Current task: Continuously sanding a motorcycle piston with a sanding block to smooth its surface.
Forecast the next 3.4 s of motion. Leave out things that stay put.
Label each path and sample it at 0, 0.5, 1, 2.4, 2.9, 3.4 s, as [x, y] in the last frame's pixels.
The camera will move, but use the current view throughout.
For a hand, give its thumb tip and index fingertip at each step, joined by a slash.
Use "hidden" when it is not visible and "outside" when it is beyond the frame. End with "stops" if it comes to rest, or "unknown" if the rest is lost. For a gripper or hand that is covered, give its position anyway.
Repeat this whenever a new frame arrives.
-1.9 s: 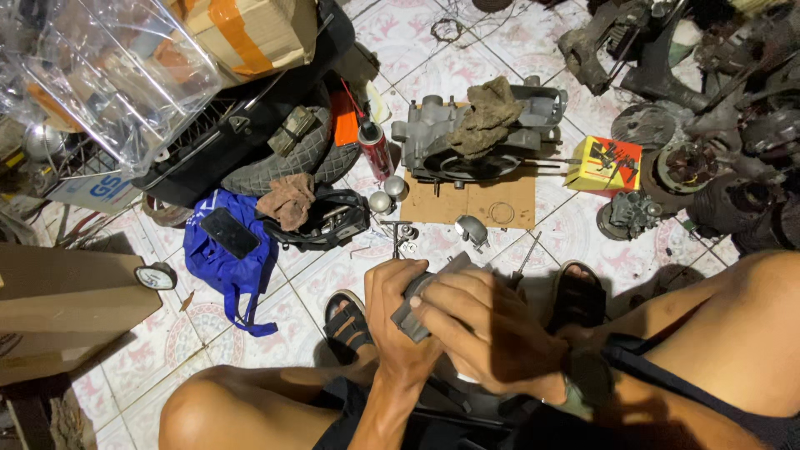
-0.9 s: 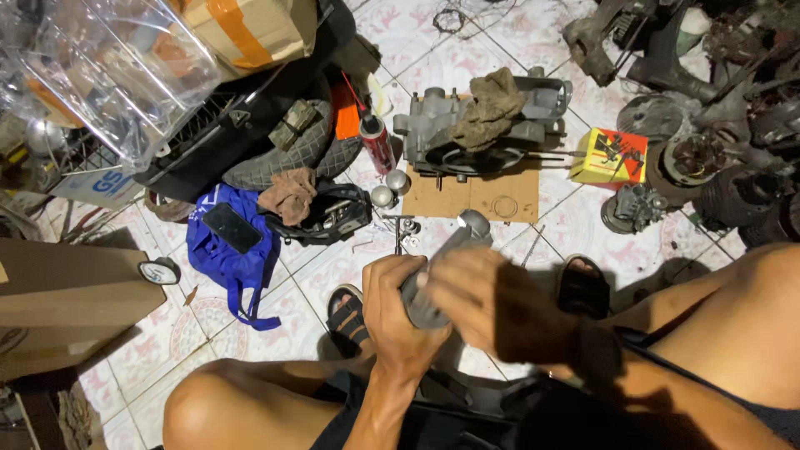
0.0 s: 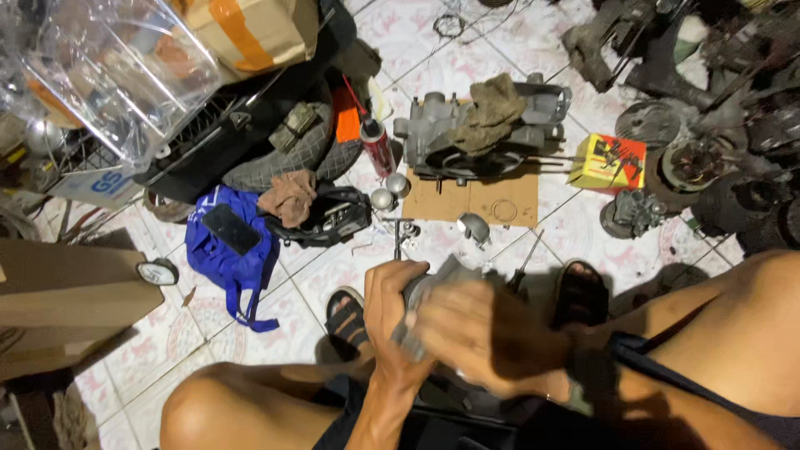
silver metal piston: [420, 297] [423, 300] [428, 305] [391, 204] [384, 199] [374, 198]
folded gray sandpaper: [429, 306] [446, 289] [448, 278] [438, 163] [433, 167] [450, 153]
left hand: [433, 292]/[424, 272] [437, 293]/[425, 271] [458, 312]/[428, 270] [439, 215]/[387, 166] [428, 211]/[382, 158] [424, 207]/[375, 163]
right hand: [447, 348]/[418, 320] [447, 337]/[422, 313] [439, 322]/[426, 310] [441, 165]/[427, 154] [441, 171]/[423, 156] [465, 156]/[444, 144]

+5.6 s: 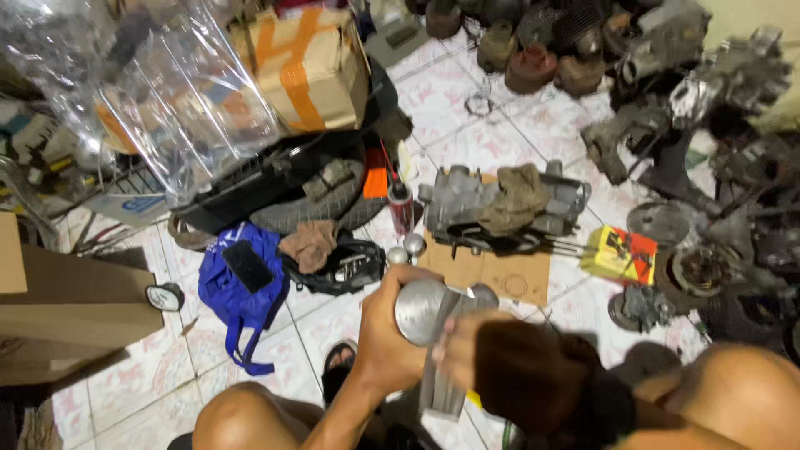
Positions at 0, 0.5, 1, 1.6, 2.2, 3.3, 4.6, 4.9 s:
silver metal piston: [424, 311] [427, 307] [428, 314] [434, 316] [433, 313] [434, 316] stops
folded gray sandpaper: [450, 354] [448, 342] [445, 331] [465, 302] [463, 317] [461, 326] [457, 299] [459, 303]
left hand: [453, 320]/[432, 279] [452, 329]/[436, 285] [447, 324]/[442, 287] [460, 329]/[446, 287] [455, 314]/[446, 285] [453, 327]/[447, 293] [464, 336]/[454, 297] [459, 338]/[444, 298]
right hand: [487, 306]/[505, 303] [461, 355]/[439, 344] [456, 353]/[436, 336] [464, 339]/[445, 320] [468, 347]/[447, 319] [479, 366]/[446, 327] [462, 339]/[443, 319] [458, 331]/[443, 315]

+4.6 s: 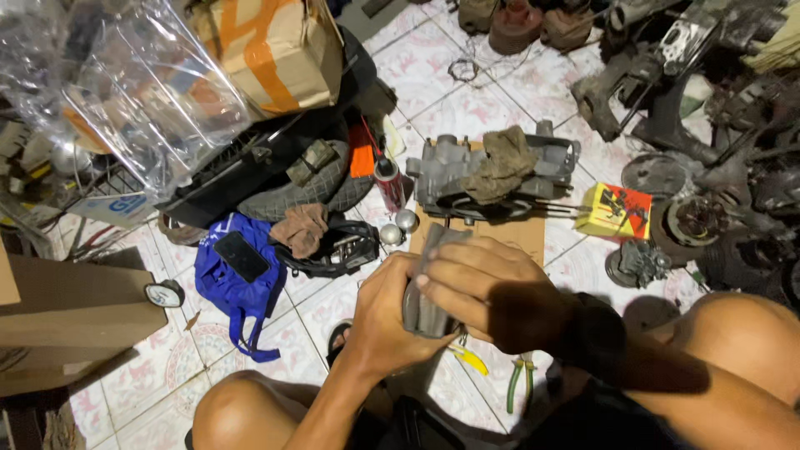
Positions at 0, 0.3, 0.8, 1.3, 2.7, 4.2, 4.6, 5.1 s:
silver metal piston: [421, 306] [418, 303] [410, 305] [416, 307] [416, 302] [412, 292] [404, 277] [411, 273]
folded gray sandpaper: [438, 278] [442, 281] [429, 306] [431, 326] [431, 335] [467, 259] [442, 279] [459, 253]
left hand: [449, 314]/[436, 276] [445, 317]/[427, 277] [430, 302]/[427, 281] [430, 301]/[430, 281] [438, 300]/[434, 277] [445, 309]/[411, 254] [438, 292]/[406, 242] [443, 292]/[415, 242]
right hand: [445, 318]/[425, 299] [442, 310]/[426, 295] [453, 334]/[423, 316] [436, 335]/[427, 325] [436, 336]/[423, 334] [478, 265]/[468, 249] [455, 285]/[431, 264] [456, 263]/[449, 253]

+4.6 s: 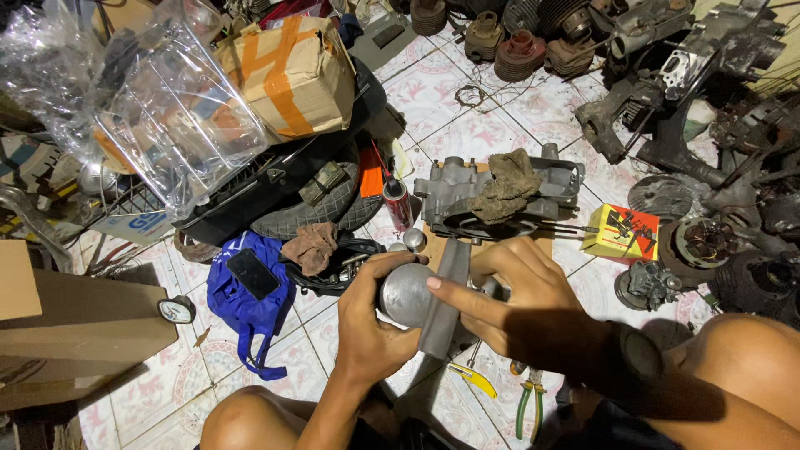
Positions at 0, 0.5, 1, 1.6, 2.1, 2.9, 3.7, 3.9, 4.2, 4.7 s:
silver metal piston: [409, 295] [416, 291] [418, 291] [425, 294] [417, 293] [417, 298] [415, 296] [413, 296] [413, 297] [411, 304]
folded gray sandpaper: [446, 297] [462, 272] [459, 272] [456, 292] [450, 304] [448, 307] [450, 310] [445, 313] [451, 305] [454, 301]
left hand: [441, 310]/[411, 261] [447, 310]/[420, 261] [450, 310]/[419, 263] [452, 316]/[435, 271] [445, 316]/[427, 269] [450, 318]/[424, 276] [452, 313]/[419, 272] [441, 312]/[415, 269] [441, 311]/[415, 270] [446, 322]/[417, 276]
right hand: [459, 303]/[435, 282] [459, 282]/[452, 272] [461, 284]/[462, 261] [461, 298]/[445, 274] [465, 310]/[450, 287] [476, 295]/[448, 294] [477, 313]/[444, 304] [471, 314]/[440, 307] [454, 325]/[440, 314] [463, 335]/[441, 322]

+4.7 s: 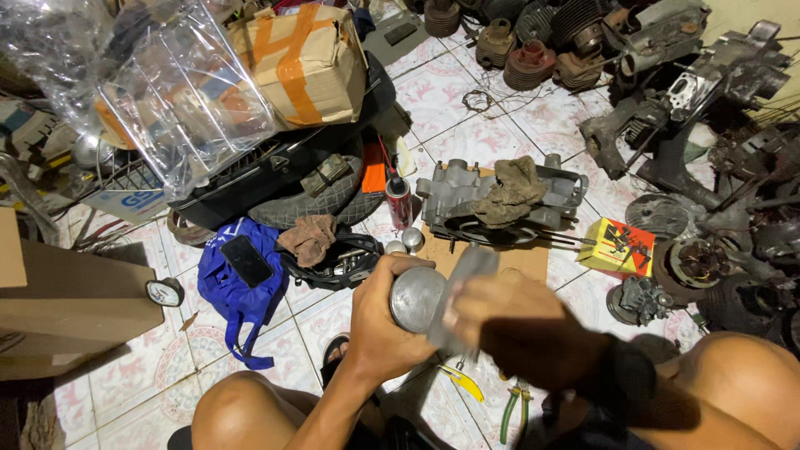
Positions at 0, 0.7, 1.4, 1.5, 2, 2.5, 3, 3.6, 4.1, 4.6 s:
folded gray sandpaper: [461, 300] [459, 294] [467, 304] [474, 276] [478, 278] [478, 274] [477, 278] [477, 280] [463, 288] [473, 291]
right hand: [469, 334]/[446, 319] [457, 330]/[442, 317] [457, 344]/[443, 329] [470, 342]/[447, 322] [462, 339]/[452, 320] [447, 323]/[463, 320] [450, 327]/[455, 318] [459, 332]/[445, 322] [462, 350]/[437, 332] [465, 346]/[443, 329]

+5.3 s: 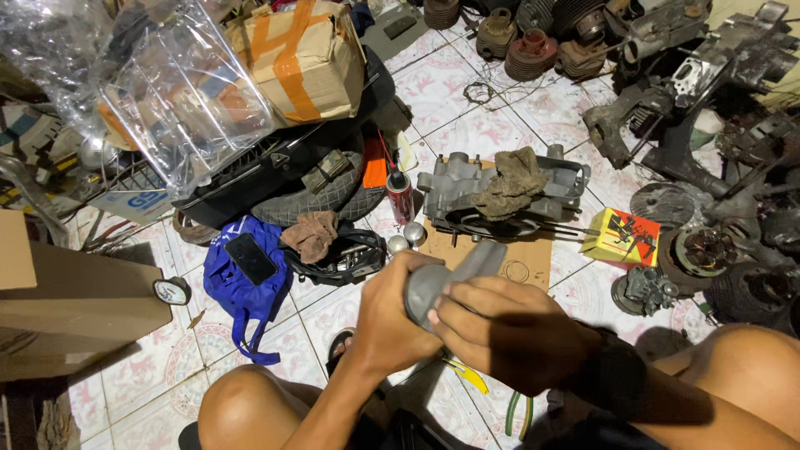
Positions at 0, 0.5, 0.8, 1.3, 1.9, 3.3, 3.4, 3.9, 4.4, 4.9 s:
silver metal piston: [428, 294] [426, 293] [429, 294] [434, 302] [435, 311] [426, 297] [434, 312] [427, 298] [435, 311] [432, 308]
left hand: [440, 312]/[434, 271] [448, 316]/[438, 274] [445, 318]/[439, 275] [454, 319]/[442, 279] [460, 322]/[446, 284] [448, 312]/[438, 272] [463, 317]/[443, 282] [455, 317]/[439, 274] [461, 321]/[444, 278] [451, 313]/[441, 278]
right hand: [459, 340]/[438, 324] [461, 345]/[441, 327] [464, 342]/[441, 324] [457, 321]/[439, 309] [456, 326]/[437, 311] [474, 339]/[436, 315] [477, 329]/[437, 307] [472, 344]/[439, 319] [474, 338]/[438, 312] [469, 345]/[438, 317]

